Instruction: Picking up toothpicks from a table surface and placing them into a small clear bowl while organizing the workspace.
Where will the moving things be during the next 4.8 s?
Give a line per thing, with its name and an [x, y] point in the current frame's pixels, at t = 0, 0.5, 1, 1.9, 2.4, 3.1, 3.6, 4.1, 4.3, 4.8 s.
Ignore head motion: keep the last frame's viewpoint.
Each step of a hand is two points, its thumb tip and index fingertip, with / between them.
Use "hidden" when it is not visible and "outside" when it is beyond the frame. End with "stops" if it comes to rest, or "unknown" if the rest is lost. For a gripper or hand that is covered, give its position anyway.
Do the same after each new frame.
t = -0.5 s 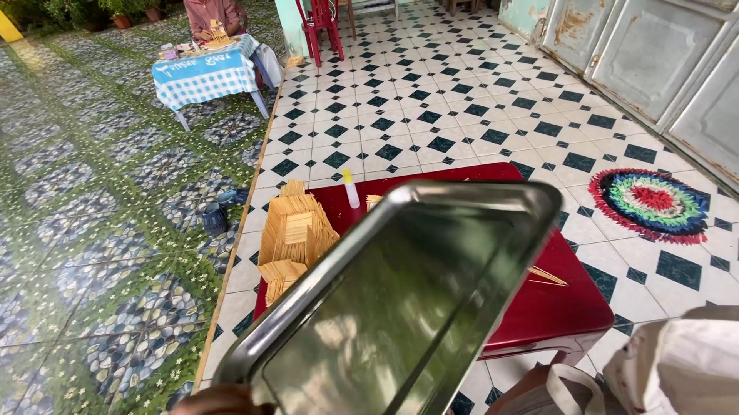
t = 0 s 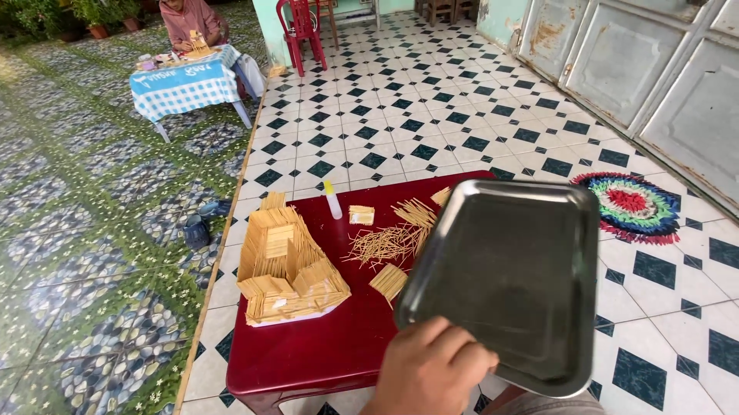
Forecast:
rectangular steel tray: [508, 282] [494, 247] [473, 239] [245, 193] [250, 209] [254, 206] [255, 210] [251, 209] [249, 208] [262, 211]
round clear plastic dish: hidden hidden [428, 314] [437, 308] [449, 279] [473, 240] [500, 226] stops
left hand: [497, 355]/[474, 373] [475, 312]/[476, 334] [441, 326]/[419, 274] [227, 271]/[231, 245] [218, 281]/[222, 250] [219, 282]/[224, 251] [219, 278]/[225, 242] [214, 279]/[214, 238] [213, 281]/[217, 240] [222, 281]/[229, 249]

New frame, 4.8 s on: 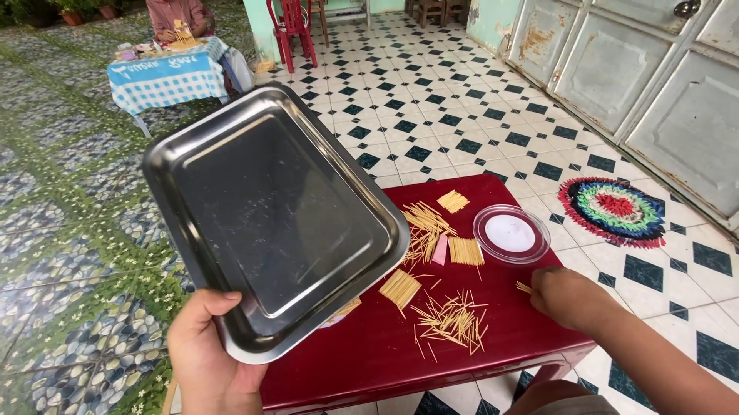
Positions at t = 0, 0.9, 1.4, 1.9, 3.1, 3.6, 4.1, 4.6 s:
rectangular steel tray: [274, 217] [252, 232] [264, 257] [282, 269] [286, 274] stops
small bunch of long toothpicks: [525, 288] [529, 239] [515, 227] [513, 241] [518, 275] stops
left hand: [232, 294]/[238, 258] [201, 299]/[203, 271] [210, 295]/[214, 289] [229, 299]/[228, 290] [228, 303]/[237, 289] [216, 324]/[205, 301] [426, 363]/[405, 336] [432, 339]/[420, 315]
right hand: [533, 293]/[539, 298] [528, 240]/[530, 242] [520, 228]/[521, 230] [517, 236]/[515, 244] [529, 272]/[524, 278] [536, 273]/[524, 270] [480, 344]/[471, 296] [457, 310]/[445, 289]

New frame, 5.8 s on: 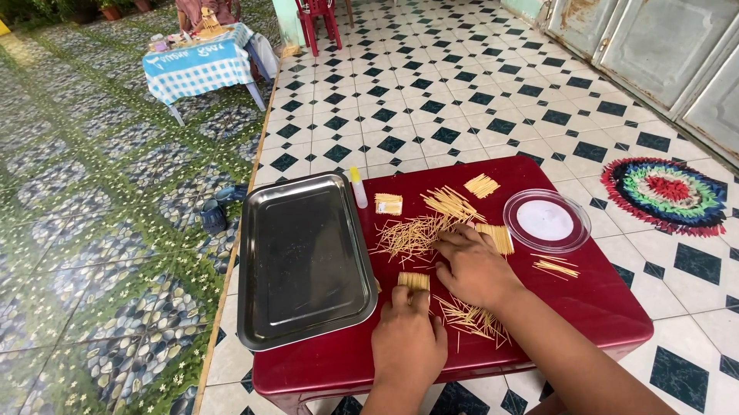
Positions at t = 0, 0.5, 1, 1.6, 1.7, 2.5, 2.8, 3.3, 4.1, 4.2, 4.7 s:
right hand: [439, 265]/[437, 244] [450, 264]/[445, 239] [449, 232]/[450, 230] [436, 203]/[459, 201] [437, 207]/[460, 210] [451, 238]/[473, 237] [461, 238]/[476, 242] [460, 253]/[476, 261] [427, 234]/[460, 254] [426, 229]/[462, 238] [442, 233]/[448, 241]

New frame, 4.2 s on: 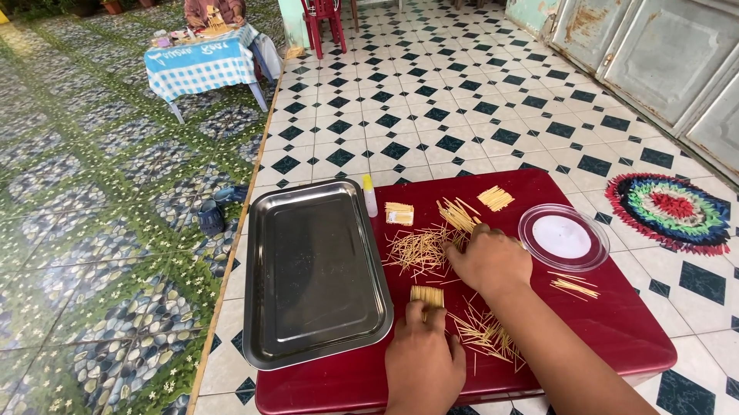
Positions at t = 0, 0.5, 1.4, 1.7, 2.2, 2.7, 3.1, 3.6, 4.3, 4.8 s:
handful of loose toothpicks: hidden [452, 245] [449, 236] [454, 241] [471, 224] [454, 271] [435, 287] [434, 307] [444, 321] [450, 323]
left hand: [455, 341]/[440, 315] [457, 341]/[441, 314] [457, 342]/[442, 314] [456, 341]/[442, 314] [459, 337]/[445, 312] [429, 292]/[432, 273] [420, 296]/[430, 277] [420, 293]/[433, 272] [428, 296]/[436, 289] [443, 299]/[456, 307]
right hand: [443, 243]/[478, 254] [458, 248]/[464, 256] [455, 251]/[464, 260] [464, 243]/[464, 256] [477, 231]/[483, 240] [447, 262]/[449, 269] [435, 288]/[430, 296] [439, 303]/[431, 299] [455, 316]/[452, 316] [453, 284]/[430, 284]

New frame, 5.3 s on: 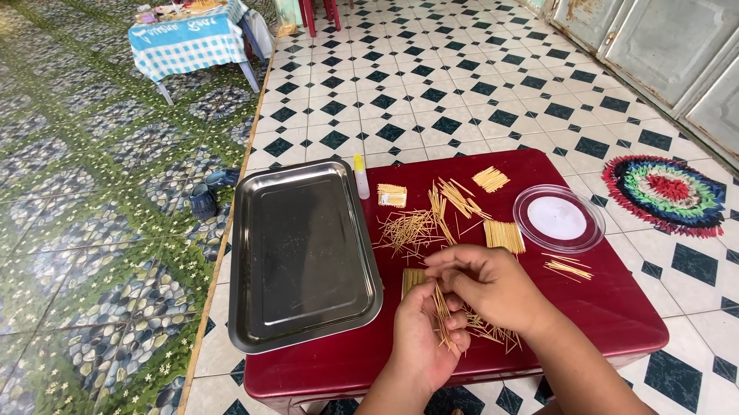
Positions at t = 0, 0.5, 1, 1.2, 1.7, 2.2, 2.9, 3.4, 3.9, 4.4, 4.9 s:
handful of loose toothpicks: [442, 314] [439, 316] [440, 311] [421, 302] [424, 312] [417, 314] hidden hidden hidden [415, 302] [414, 308]
left hand: [435, 283]/[445, 286] [443, 295]/[442, 280] [439, 296]/[442, 284] [420, 283]/[421, 282] [422, 279]/[426, 280] [422, 286]/[425, 283] [415, 284]/[427, 272] [429, 294]/[442, 280] [426, 292]/[426, 277] [414, 286]/[424, 277] [415, 288]/[425, 276]
right hand: [446, 277]/[426, 269] [448, 296]/[430, 259] [454, 352]/[434, 260] [468, 321]/[464, 244] [532, 325]/[464, 293] [495, 326]/[454, 318] [466, 329]/[439, 316] [473, 326]/[446, 309] [462, 327]/[437, 304] [449, 282]/[429, 255] [475, 335]/[456, 303]

